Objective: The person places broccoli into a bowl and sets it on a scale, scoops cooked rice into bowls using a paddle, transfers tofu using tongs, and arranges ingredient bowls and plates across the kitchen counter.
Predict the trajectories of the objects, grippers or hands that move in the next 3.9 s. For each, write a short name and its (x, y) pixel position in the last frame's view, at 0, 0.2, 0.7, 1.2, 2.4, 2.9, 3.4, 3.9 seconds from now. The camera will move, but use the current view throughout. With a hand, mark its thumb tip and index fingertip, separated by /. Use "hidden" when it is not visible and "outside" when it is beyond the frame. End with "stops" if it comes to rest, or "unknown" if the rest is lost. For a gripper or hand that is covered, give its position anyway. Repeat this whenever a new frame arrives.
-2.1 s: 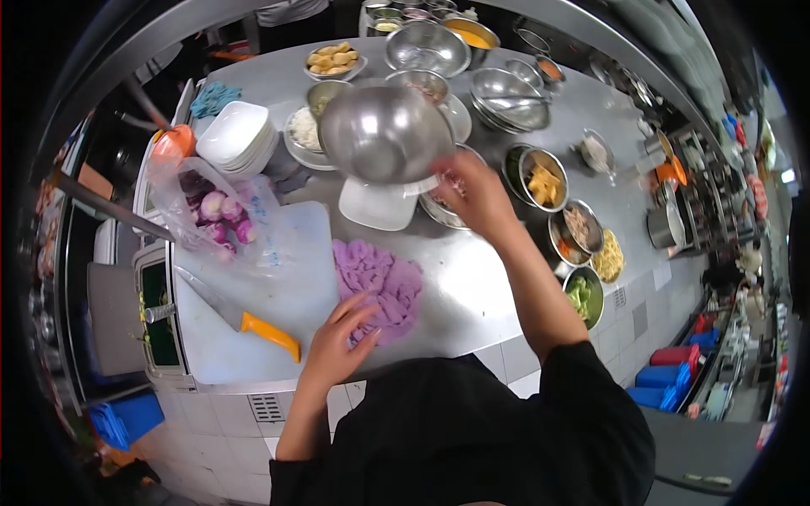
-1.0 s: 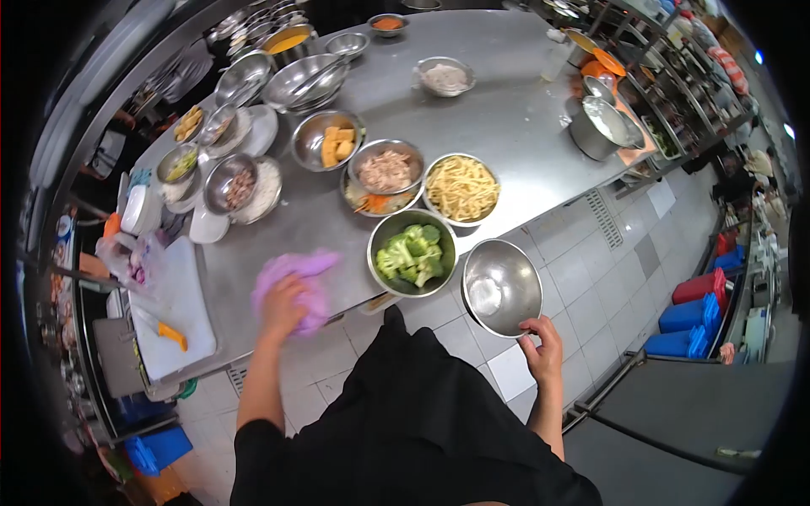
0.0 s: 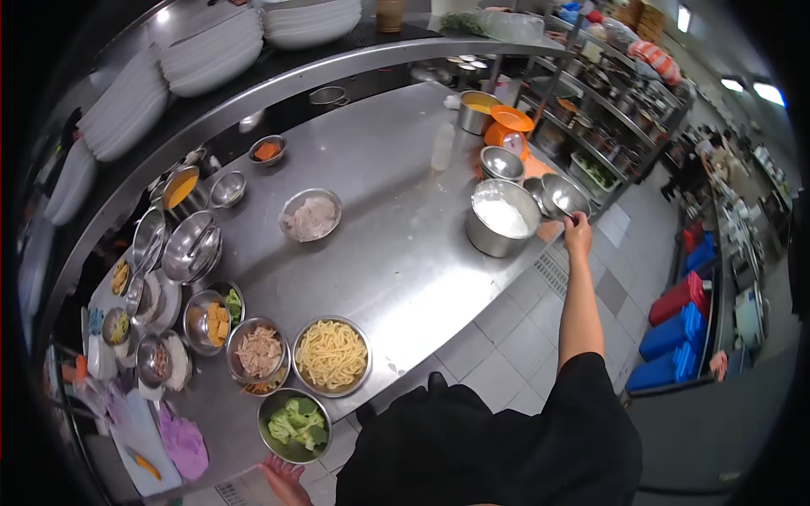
empty steel bowl: (564, 197) (544, 192) stops
steel bowl of broccoli: (295, 425) (295, 426) (299, 427) (293, 424) (325, 364) stops
left hand: (261, 457)/(268, 447) (285, 455)/(287, 442) (291, 447)/(288, 433) (283, 448)/(286, 438) (308, 397)/(310, 386) (313, 395)/(312, 386) stops
right hand: (567, 215)/(575, 213) (561, 210)/(568, 205) (456, 289)/(451, 287) (424, 307)/(423, 306) (432, 297)/(427, 298) (442, 286)/(438, 291) stops

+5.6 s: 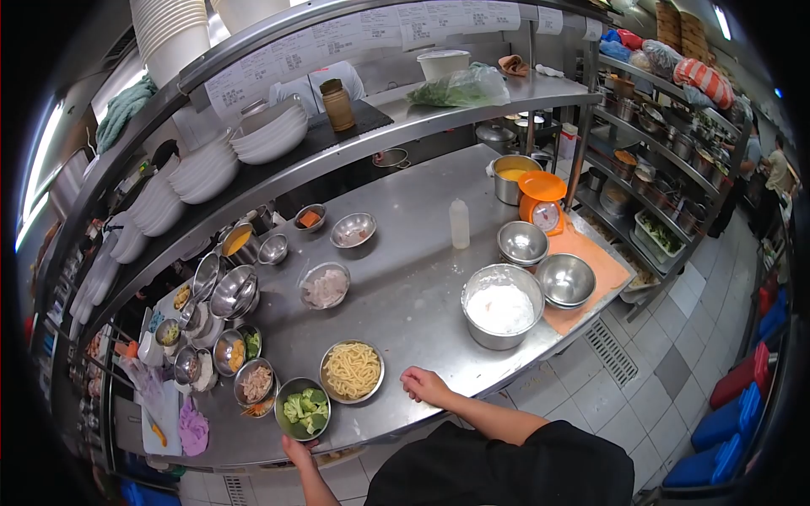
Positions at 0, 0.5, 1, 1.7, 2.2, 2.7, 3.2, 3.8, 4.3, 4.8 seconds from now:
stacked steel bowls of tofu and greens: (235, 350) (235, 350) (235, 350) (235, 350) (235, 350) (235, 350) (235, 350) (236, 350) (221, 374) (212, 410)
stacked steel bowls of shredded chicken and vegetables: (256, 386) (256, 386) (256, 386) (256, 386) (256, 386) (256, 386) (256, 386) (256, 386) (260, 383) (241, 372)
left hand: (287, 428)/(292, 422) (288, 428)/(293, 423) (289, 428)/(293, 423) (289, 429)/(293, 424) (288, 428)/(293, 423) (289, 430)/(295, 426) (235, 438)/(241, 436) (223, 360)/(223, 359) (213, 386)/(215, 380) (206, 423)/(207, 416)
right hand: (404, 377)/(403, 379) (405, 377)/(403, 379) (404, 377)/(403, 379) (404, 377)/(403, 380) (403, 377)/(403, 379) (398, 372)/(397, 377) (374, 386)/(375, 388) (262, 376)/(264, 370) (267, 368)/(276, 362) (249, 357)/(260, 359)

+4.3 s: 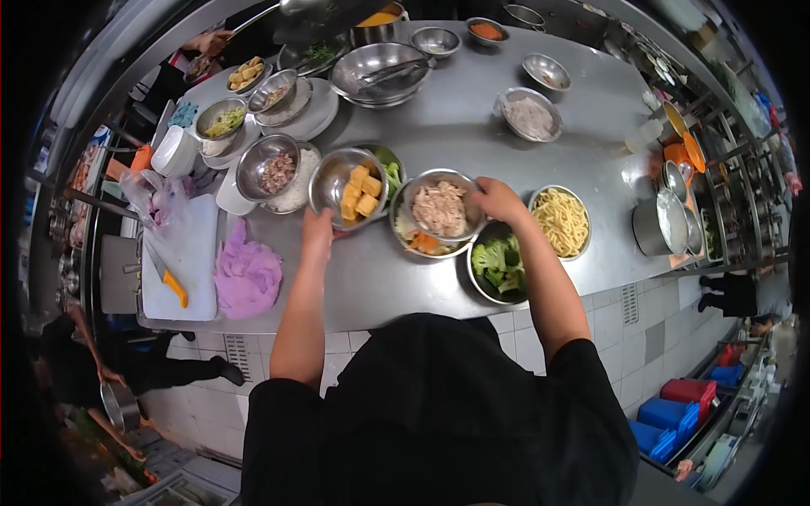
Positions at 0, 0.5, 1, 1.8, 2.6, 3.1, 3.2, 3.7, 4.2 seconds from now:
steel bowl of broccoli: (501, 266) (501, 266) (501, 266) (501, 266) (508, 252) (533, 199) (536, 191) (564, 192) (558, 279)
stacked steel bowls of tofu and greens: (354, 187) (321, 248) (313, 260) stops
stacked steel bowls of shredded chicken and vegetables: (438, 211) (404, 188) (381, 191) stops
large steel bowl of leafy greens: (313, 53) (313, 53) (313, 53) (313, 53) (313, 44) (314, 38) (320, 30) (452, 135) (513, 166)
metal tongs: hidden hidden (294, 62) (294, 62) (291, 46) (289, 35) (289, 33) (398, 113) (477, 158)
left hand: (329, 206)/(327, 195) (298, 270)/(295, 257) (243, 292)/(247, 282) (284, 94)/(291, 91) (318, 42)/(322, 43) (299, 39)/(302, 36) (298, 44)/(302, 40) (386, 150)/(387, 150) (474, 175)/(478, 174)
right hand: (473, 193)/(473, 186) (438, 170)/(447, 175) (595, 223)/(595, 218) (480, 158)/(486, 143) (524, 284)/(503, 294) (543, 227)/(536, 231) (547, 217)/(541, 222) (576, 217)/(571, 221) (576, 300)/(570, 299)

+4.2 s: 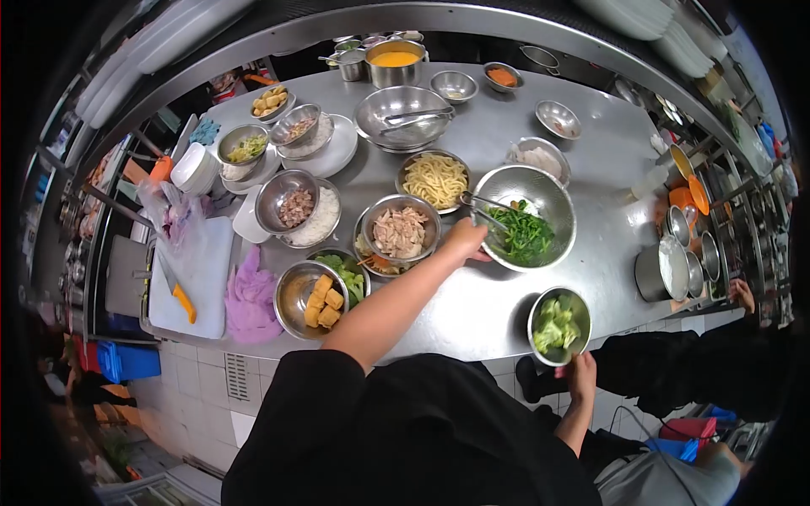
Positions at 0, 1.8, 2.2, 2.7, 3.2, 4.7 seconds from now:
steel bowl of broccoli: (558, 326) (423, 307) stops
round white plate: hidden hidden (542, 327) (525, 310) (507, 299) (502, 308)
round white plate: hidden hidden hidden (135, 10) (113, 206) (251, 239)
stacked steel bowls of diced meat and rice: (297, 206) (297, 206) (297, 206) (297, 206) (297, 206) (299, 149)
left hand: (484, 226)/(487, 225) (150, 16)/(149, 31) (135, 25)/(135, 30) unknown

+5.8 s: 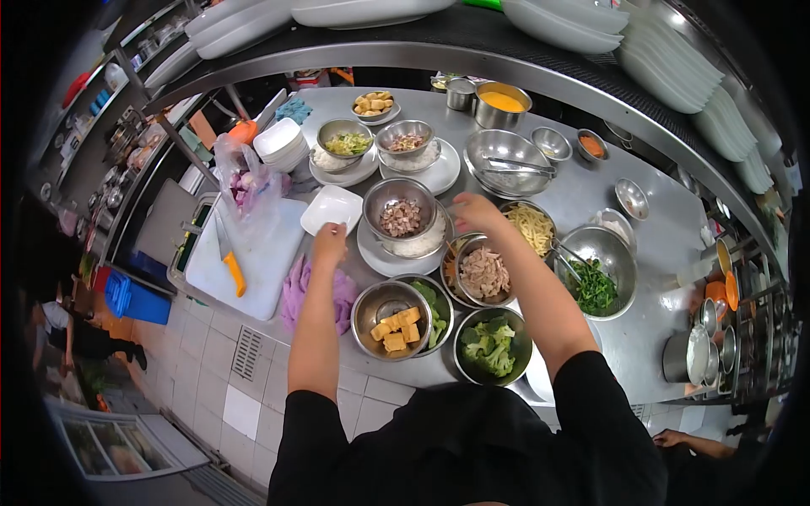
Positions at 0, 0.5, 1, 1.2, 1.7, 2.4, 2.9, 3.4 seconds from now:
metal tongs: (567, 259) (567, 259) (589, 258) (599, 257) (643, 268) (649, 325) (600, 290) (614, 286)
small white square dish: (332, 211) (327, 210) (322, 249) (406, 302) (636, 359) (640, 341) stops
left hand: (344, 223)/(340, 228) (313, 220)/(314, 222) (298, 266)/(296, 257) (372, 313)/(366, 294) (618, 345)/(615, 343) (605, 354)/(600, 350) (578, 285)/(567, 292) (578, 288)/(568, 298)
right hand: (455, 211)/(453, 202) (559, 315)/(552, 302) (570, 249)/(568, 227) (616, 249)/(620, 227) (682, 287)/(680, 287) (653, 359)/(646, 342) (631, 311)/(635, 293) (644, 308)/(642, 296)

